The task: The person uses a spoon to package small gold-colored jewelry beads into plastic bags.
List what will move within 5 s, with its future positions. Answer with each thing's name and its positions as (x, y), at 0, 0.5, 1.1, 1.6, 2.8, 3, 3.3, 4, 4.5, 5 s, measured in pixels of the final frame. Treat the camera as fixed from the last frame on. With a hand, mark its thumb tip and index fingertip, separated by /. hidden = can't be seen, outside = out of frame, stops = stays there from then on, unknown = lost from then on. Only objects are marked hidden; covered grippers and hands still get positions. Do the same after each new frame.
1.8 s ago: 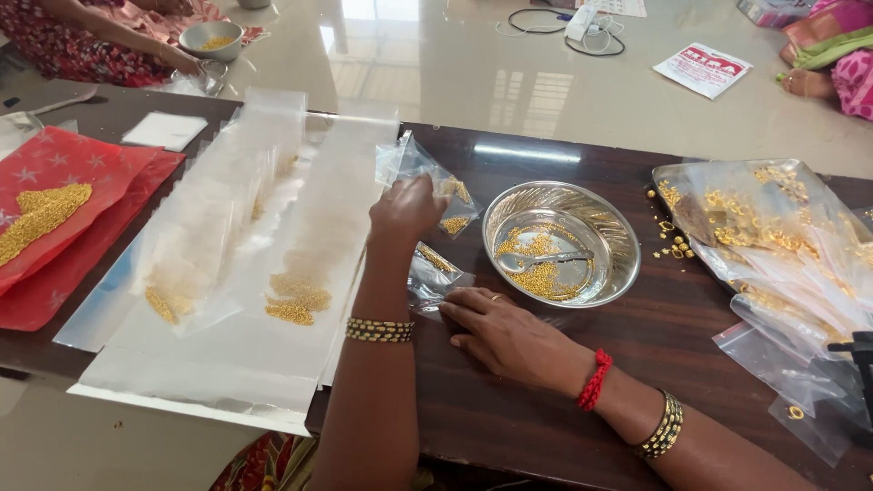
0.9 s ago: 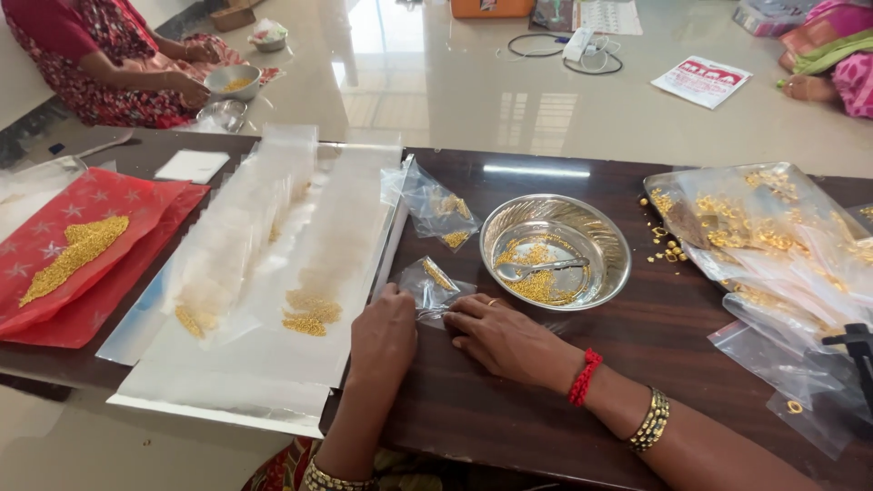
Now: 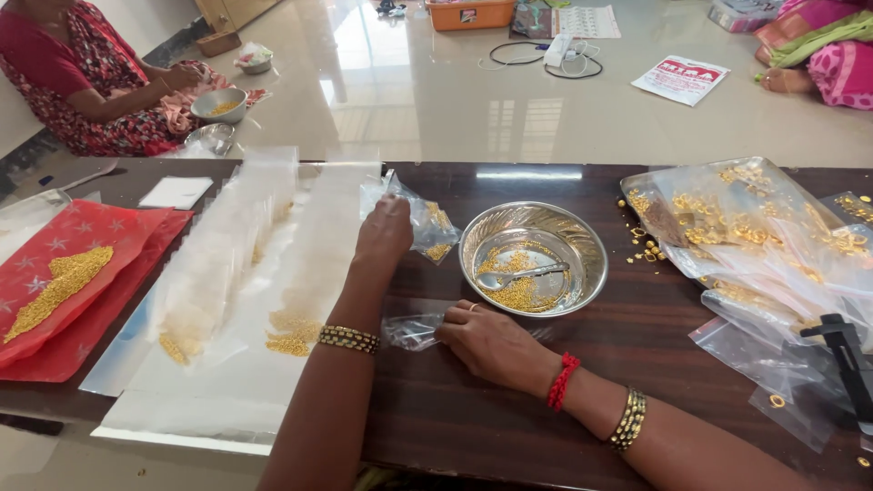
small clear plastic bag: (415, 331) (490, 230) (514, 215) (523, 224) (527, 242) (526, 241) (529, 240) (524, 235) (519, 232) (522, 220)
left hand: (404, 215)/(405, 208) (475, 167)/(485, 179) (491, 218)/(492, 194) (519, 231)/(506, 201) (528, 241)/(524, 213) (529, 239)/(529, 213) (534, 237)/(530, 219) (524, 231)/(522, 220) (509, 210)/(507, 210) (498, 214)/(511, 197)
right hand: (445, 344)/(442, 339) (530, 229)/(524, 215) (554, 216)/(556, 206) (544, 219)/(548, 198) (528, 247)/(525, 221) (531, 254)/(532, 239) (532, 254)/(532, 236) (531, 239)/(523, 219) (529, 249)/(513, 233) (547, 219)/(536, 204)

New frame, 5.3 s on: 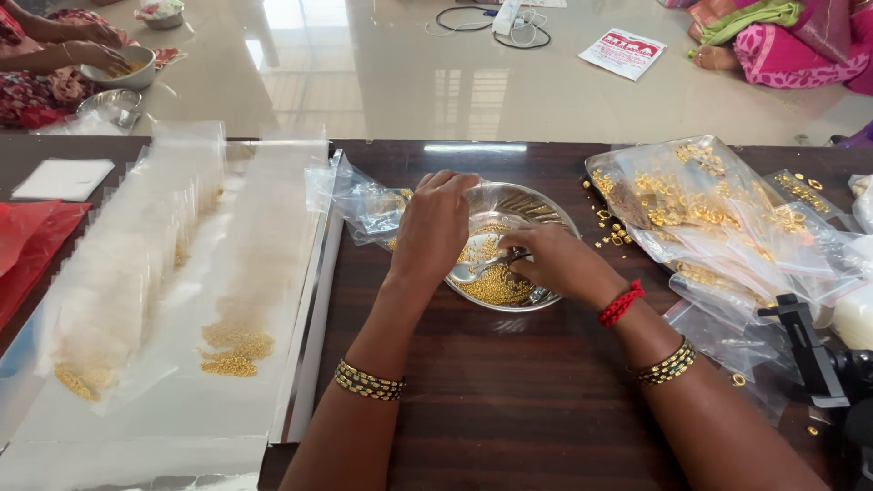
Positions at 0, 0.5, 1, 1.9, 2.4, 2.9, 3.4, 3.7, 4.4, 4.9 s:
steel bowl of gold beads: (507, 247) (510, 246) (513, 246) (508, 240) (515, 235) (504, 231) (497, 227) (494, 228) (486, 230) (478, 235)
steel spoon: (491, 263) (491, 270) (489, 255) (516, 215) (514, 221) (567, 218) (554, 237) (530, 245) (527, 223) (527, 219)
small clear plastic bag: (480, 207) (468, 206) (468, 208) (460, 205) (470, 189) (467, 181) (466, 179) (465, 178) (450, 189) (448, 204)
left hand: (461, 195)/(472, 176) (453, 195)/(468, 181) (449, 200)/(461, 186) (443, 200)/(452, 186) (454, 188)/(463, 162) (451, 185)/(459, 157) (446, 183)/(452, 154) (445, 182)/(450, 154) (427, 187)/(438, 167) (430, 203)/(442, 196)
right hand: (511, 270)/(503, 248) (516, 273)/(514, 265) (509, 270)/(505, 260) (545, 218)/(532, 216) (544, 208)/(530, 207) (585, 187)/(582, 183) (571, 205)/(565, 208) (547, 219)/(542, 223) (558, 191)/(553, 191) (555, 199)/(551, 190)

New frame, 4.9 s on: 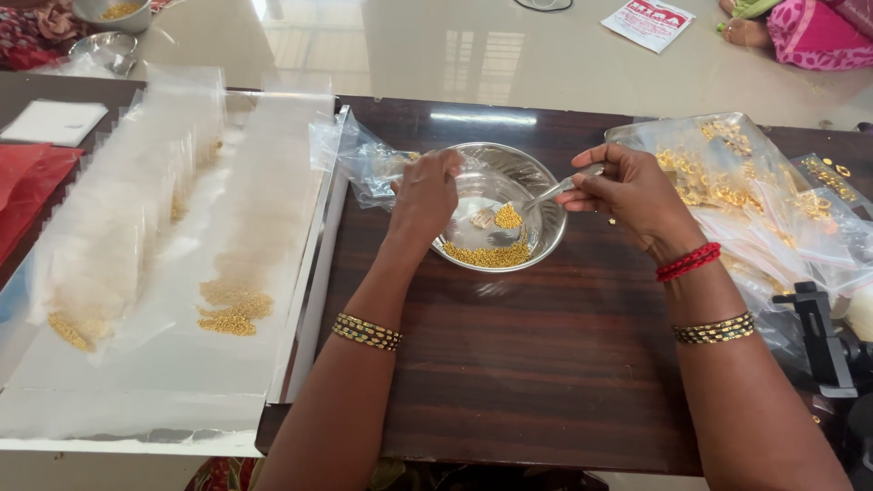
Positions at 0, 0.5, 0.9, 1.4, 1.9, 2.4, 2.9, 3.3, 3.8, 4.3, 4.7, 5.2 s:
steel spoon: (548, 194) (553, 190) (554, 189) (555, 185) (568, 151) (560, 155) (558, 156) stops
small clear plastic bag: (467, 175) (467, 172) (476, 177) (478, 179) (498, 189) (500, 191) stops
left hand: (448, 173)/(461, 166) (448, 166)/(458, 148) (456, 172)/(476, 157) (459, 171)/(473, 154) (481, 183)/(490, 162) (489, 185)/(493, 161) (489, 186)/(496, 163) (491, 186)/(492, 162) (499, 191)/(494, 163) stops
right hand: (580, 174)/(576, 164) (586, 168)/(582, 161) (588, 167)/(584, 160) (594, 164)/(589, 157) (623, 131)/(623, 120) (610, 134)/(616, 119) (602, 137)/(609, 120) (603, 135)/(608, 119) (599, 136)/(607, 116) stops

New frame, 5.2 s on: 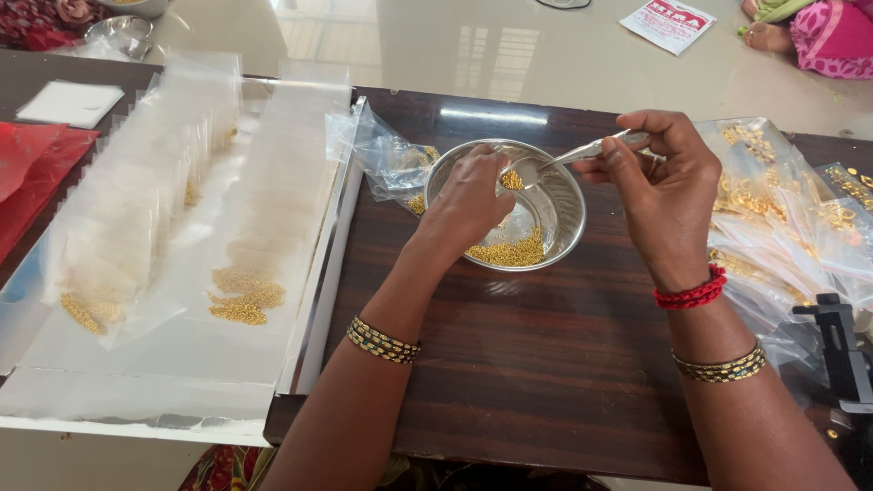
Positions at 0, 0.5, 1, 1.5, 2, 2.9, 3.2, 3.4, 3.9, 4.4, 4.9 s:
steel spoon: (566, 158) (566, 156) (565, 154) (582, 144) (564, 192) (563, 199) (580, 198) (543, 222) stops
small clear plastic bag: (514, 194) (514, 193) (511, 193) (495, 180) (489, 184) (511, 184) (517, 194) (522, 204) (535, 192) (521, 177) (521, 175)
left hand: (509, 194)/(506, 162) (511, 195)/(507, 157) (506, 194)/(503, 154) (488, 177)/(492, 146) (466, 152)/(490, 142) (487, 144)/(513, 142) (501, 155)/(524, 157) (508, 172)/(533, 173) (537, 167)/(527, 125) (517, 163)/(517, 172) (515, 159)/(526, 154)
right hand: (609, 139)/(618, 119) (606, 141)/(614, 122) (605, 142)/(615, 123) (622, 130)/(645, 103) (598, 166)/(598, 157) (592, 180)/(593, 172) (608, 147)/(614, 140) (540, 187)/(539, 141) (544, 179)/(548, 158) (538, 190)/(543, 161) (543, 187)/(543, 177)

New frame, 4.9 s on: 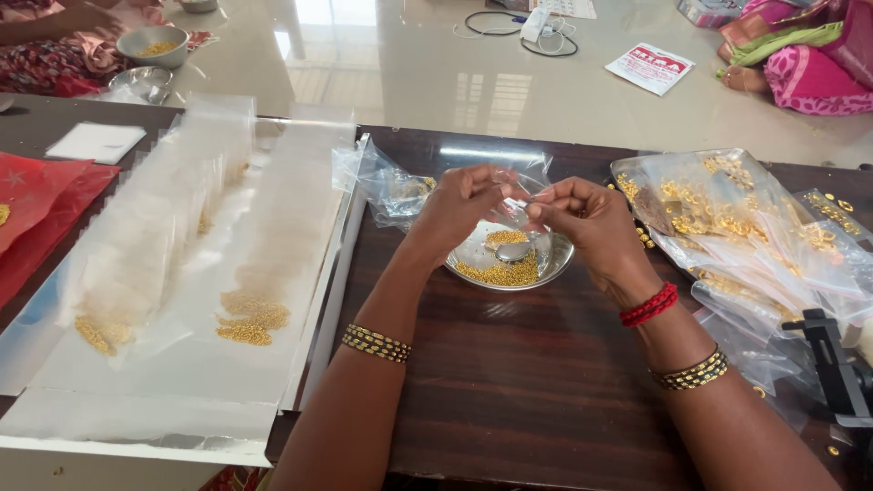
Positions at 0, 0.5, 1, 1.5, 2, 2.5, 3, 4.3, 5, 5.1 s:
steel bowl of gold beads: (506, 230) (506, 230) (506, 230) (506, 230) (506, 230) (506, 230) (506, 230) (496, 240) (516, 263) (515, 263)
small clear plastic bag: (516, 202) (515, 202) (524, 213) (518, 218) (511, 214) (430, 177) (408, 179) (396, 196) hidden hidden
bunch of small clear bead bags: (389, 187) (389, 187) (389, 187) (389, 187) (389, 187) (389, 187) (389, 187) (398, 205) (415, 210) (419, 212)
left hand: (509, 188)/(520, 183) (510, 198)/(522, 194) (529, 184)/(520, 161) (523, 185)/(515, 189) (524, 173)/(518, 156) (425, 153)/(431, 151) (388, 170)/(386, 159) (389, 196)/(375, 177) (411, 206)/(386, 178) (414, 216)/(385, 178)
right hand: (536, 212)/(536, 203) (540, 201)/(539, 195) (535, 207)/(538, 190) (524, 218)/(532, 191) (535, 210)/(538, 195) (543, 201)/(544, 190) (537, 210)/(536, 199) (481, 312)/(480, 278) (503, 347)/(502, 319) (503, 347)/(504, 320)

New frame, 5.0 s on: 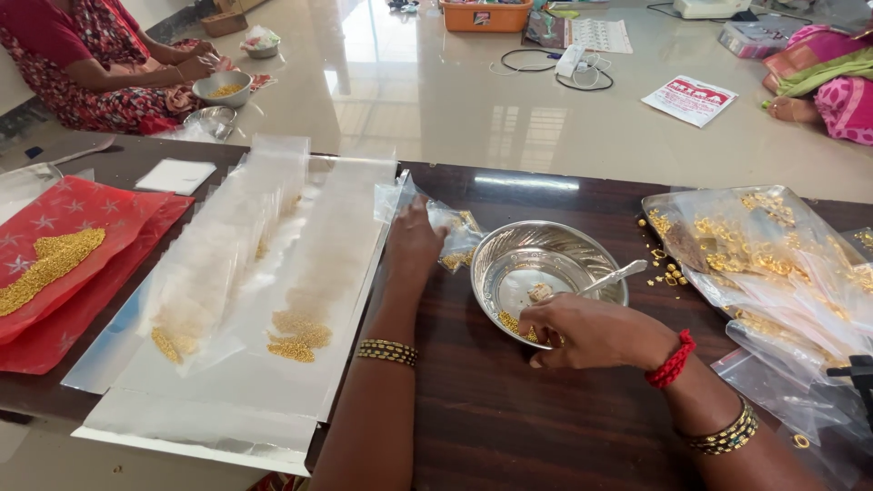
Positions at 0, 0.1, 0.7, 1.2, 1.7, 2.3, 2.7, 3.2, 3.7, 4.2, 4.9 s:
bunch of small clear bead bags: (449, 232) (452, 234) (446, 233) (449, 233) (449, 230) (437, 225) (424, 218) (433, 227) (439, 227) (433, 226) (424, 224)
long translucent packet of gold beads: (184, 306) (184, 306) (184, 306) (184, 306) (184, 306) (184, 306) (184, 306) (184, 306) (184, 306) (184, 306) (153, 343)
left hand: (446, 227)/(423, 201) (449, 237)/(422, 201) (418, 226)/(414, 222) (421, 234)/(422, 232) (435, 230)/(436, 229) (423, 215)/(422, 211) (394, 209)/(392, 198) (402, 215)/(394, 195) (414, 217)/(406, 197) (453, 190)/(450, 175) (120, 284)/(109, 287)
right hand: (534, 367)/(534, 339) (534, 367)/(535, 341) (534, 368)/(529, 339) (533, 365)/(529, 339) (532, 365)/(529, 338) (530, 367)/(527, 339) (529, 364)/(529, 339) (528, 365)/(524, 338) (527, 367)/(522, 339) (525, 367)/(522, 339) (519, 364)/(515, 338)

